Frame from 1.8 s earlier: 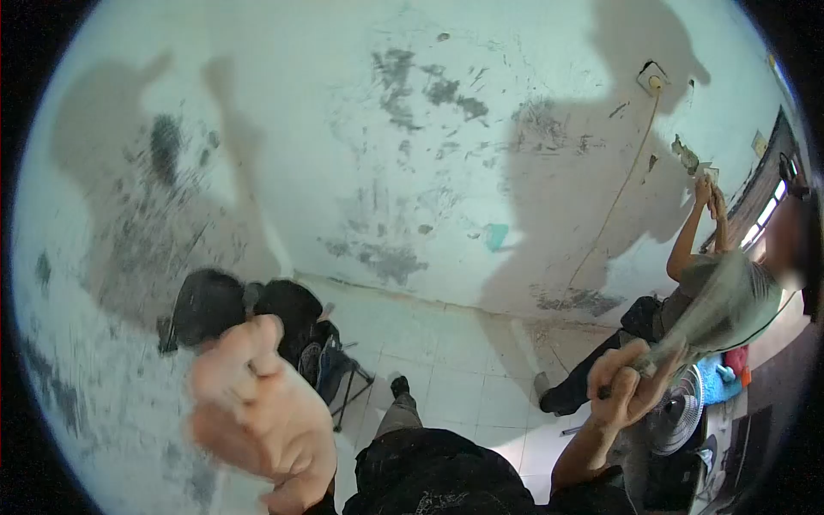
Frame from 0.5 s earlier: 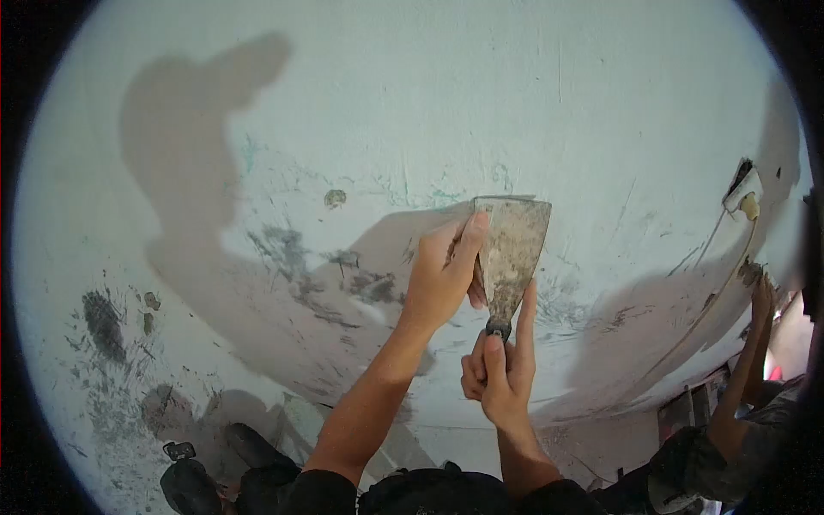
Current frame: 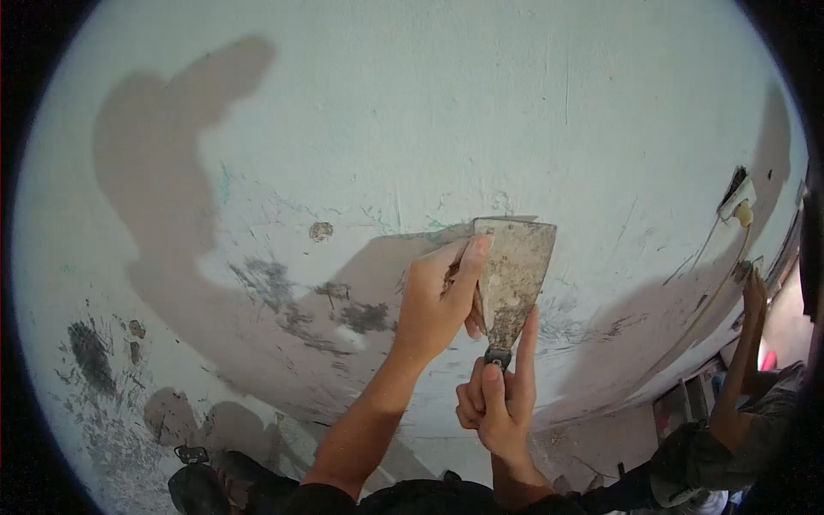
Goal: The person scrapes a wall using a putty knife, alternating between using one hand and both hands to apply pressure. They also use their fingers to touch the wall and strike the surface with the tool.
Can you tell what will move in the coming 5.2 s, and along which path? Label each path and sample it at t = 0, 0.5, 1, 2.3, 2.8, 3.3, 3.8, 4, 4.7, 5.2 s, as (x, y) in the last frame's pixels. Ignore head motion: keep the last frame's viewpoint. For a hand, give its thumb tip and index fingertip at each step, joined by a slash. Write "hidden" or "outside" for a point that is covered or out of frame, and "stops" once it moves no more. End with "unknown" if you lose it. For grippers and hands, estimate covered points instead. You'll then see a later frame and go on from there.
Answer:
metal putty knife with black handle: (510, 291) (504, 302) (499, 307) (505, 298) (505, 291) (504, 289) (501, 292) (497, 296) (486, 308) (486, 305)
left hand: (481, 239)/(487, 277) (478, 249)/(482, 288) (469, 257)/(476, 292) (470, 257)/(483, 313) (471, 251)/(483, 311) (472, 247)/(482, 304) (466, 249)/(476, 311) (466, 253)/(476, 312) (454, 264)/(467, 318) (457, 258)/(466, 314)
right hand: (494, 367)/(524, 319) (492, 373)/(523, 327) (487, 379)/(519, 331) (494, 371)/(532, 324) (493, 367)/(531, 321) (490, 364)/(528, 317) (484, 366)/(521, 318) (483, 367)/(516, 322) (474, 375)/(512, 334) (475, 376)/(511, 331)

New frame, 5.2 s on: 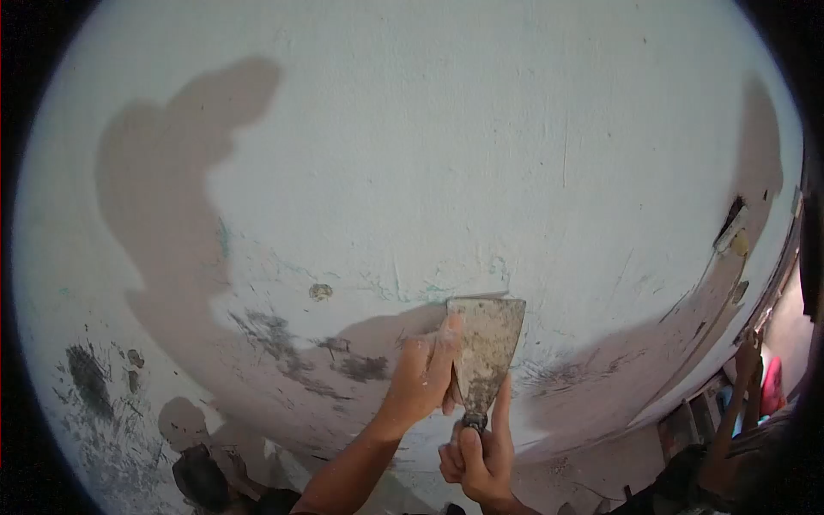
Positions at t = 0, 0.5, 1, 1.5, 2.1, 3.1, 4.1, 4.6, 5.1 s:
metal putty knife with black handle: (483, 360) (488, 365) (478, 371) (482, 367) (480, 358) (476, 364) (473, 374) (443, 443) (428, 394)
left hand: (453, 319)/(463, 370) (459, 326)/(465, 380) (450, 335)/(457, 385) (453, 329)/(462, 378) (444, 314)/(461, 370) (443, 317)/(456, 373) (433, 381)/(435, 400) (386, 481)/(394, 472) (432, 411)/(454, 398)
right hand: (472, 427)/(508, 381) (478, 431)/(517, 384) (467, 431)/(504, 389) (471, 424)/(506, 380) (463, 426)/(505, 374) (460, 427)/(496, 380) (465, 430)/(489, 395) (457, 478)/(470, 443) (455, 453)/(468, 407)

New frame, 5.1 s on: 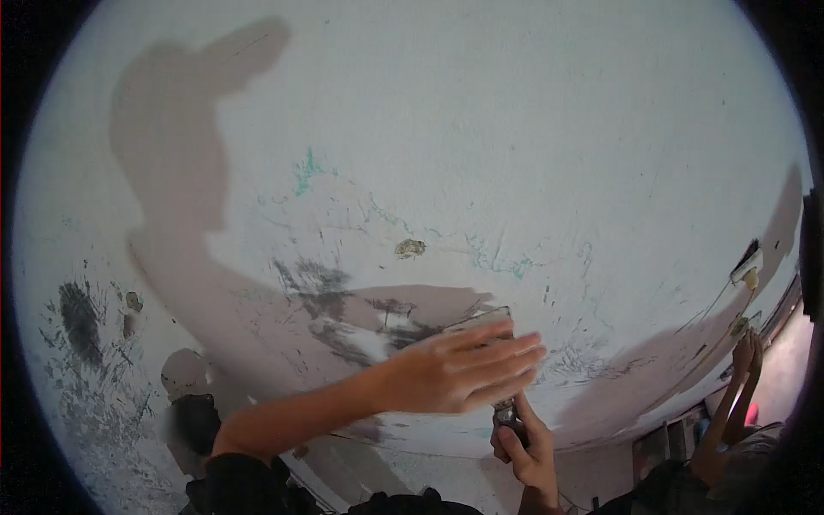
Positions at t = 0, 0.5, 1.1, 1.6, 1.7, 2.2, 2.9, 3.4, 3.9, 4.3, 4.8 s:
metal putty knife with black handle: (489, 367) (507, 348) (502, 340) (507, 339) (508, 327) (501, 336) (505, 332) (498, 330) (497, 327) (494, 339) (486, 340)
left hand: (499, 383)/(527, 370) (521, 369)/(517, 359) (515, 362)/(509, 353) (518, 357)/(513, 351) (519, 354)/(514, 345) (515, 355)/(508, 348) (516, 355)/(508, 345) (513, 357)/(505, 348) (511, 356)/(506, 345) (505, 367)/(506, 352) (497, 362)/(494, 351)
right hand: (503, 429)/(517, 384) (522, 414)/(527, 379) (517, 407)/(524, 371) (521, 402)/(524, 371) (525, 393)/(528, 367) (521, 401)/(522, 373) (526, 390)/(529, 361) (522, 394)/(524, 366) (523, 391)/(522, 359) (520, 403)/(519, 374) (514, 399)/(511, 370)

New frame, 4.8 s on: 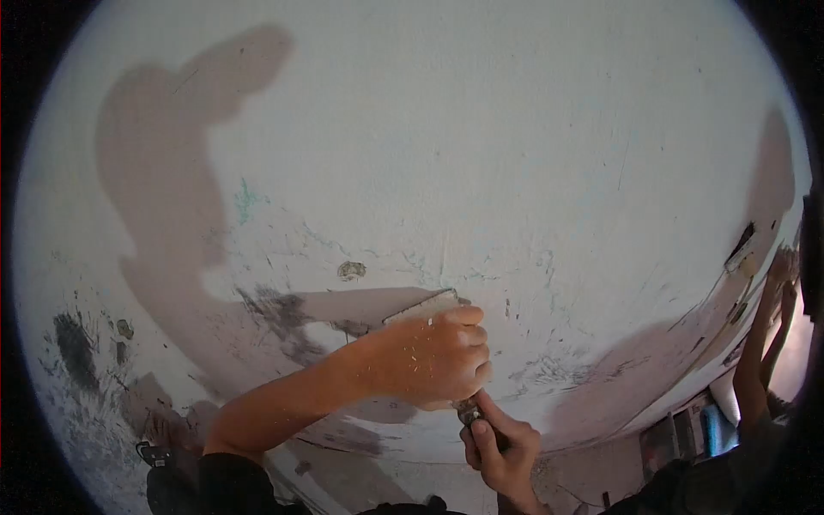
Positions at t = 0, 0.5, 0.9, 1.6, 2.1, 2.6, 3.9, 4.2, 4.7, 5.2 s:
metal putty knife with black handle: (445, 359) (449, 352) (441, 353) (442, 354) (442, 338) (441, 344) (438, 449) (403, 454) (393, 451) (384, 433)
left hand: (459, 381)/(453, 371) (461, 378)/(457, 363) (456, 379)/(453, 367) (452, 383)/(449, 371) (452, 365)/(448, 355) (456, 376)/(452, 368) (361, 470)/(361, 462) (393, 477)/(400, 465) (378, 453)/(398, 456) (364, 411)/(380, 430)
right hand: (479, 421)/(475, 389) (483, 415)/(480, 384) (476, 419)/(475, 386) (473, 420)/(473, 389) (472, 414)/(472, 382) (473, 417)/(472, 384) (471, 461)/(468, 441) (440, 478)/(434, 458) (439, 481)/(434, 465) outside

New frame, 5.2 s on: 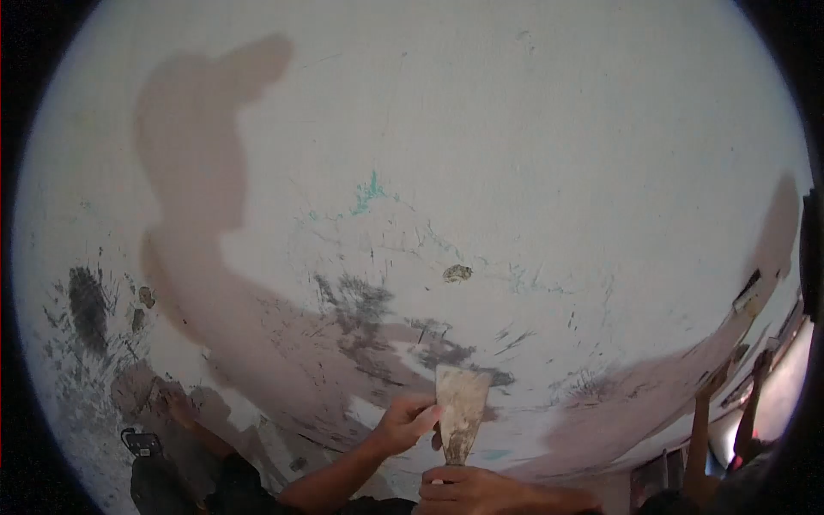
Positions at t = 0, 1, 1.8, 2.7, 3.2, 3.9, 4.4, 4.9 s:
metal putty knife with black handle: (460, 422) (484, 338) (480, 342) (491, 330) (493, 328) (497, 328) (490, 323) (509, 340)
left hand: (440, 402)/(446, 422) (368, 408)/(386, 432) (365, 419)/(381, 444) (380, 425)/(395, 450) (389, 414)/(391, 414) (474, 305)/(481, 297) (471, 312)/(477, 311) unknown
right hand: outside (409, 470)/(451, 460) (420, 484)/(456, 467) (444, 446)/(468, 442) (441, 450)/(467, 435) (477, 449)/(484, 434) (461, 437)/(472, 428) unknown

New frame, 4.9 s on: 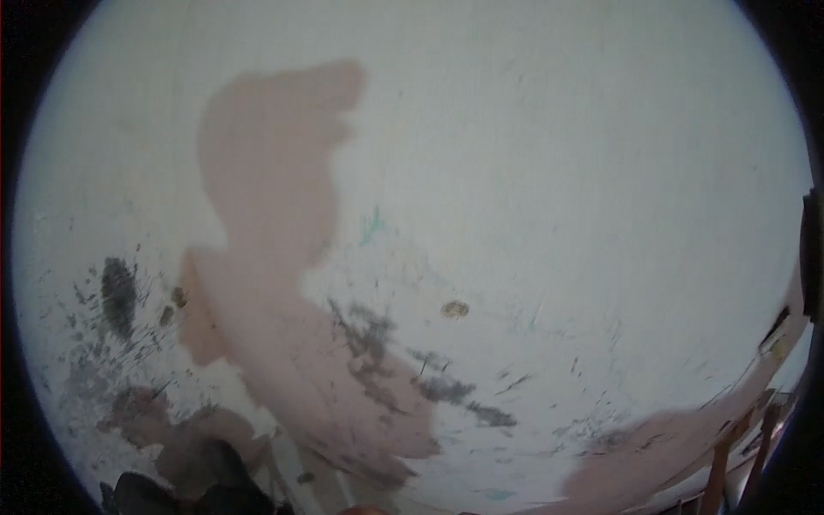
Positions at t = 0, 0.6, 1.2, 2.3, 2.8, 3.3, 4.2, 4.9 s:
metal putty knife with black handle: (502, 380) (523, 403) (483, 367) (477, 465) (504, 453) (531, 399) (517, 404) (498, 398)

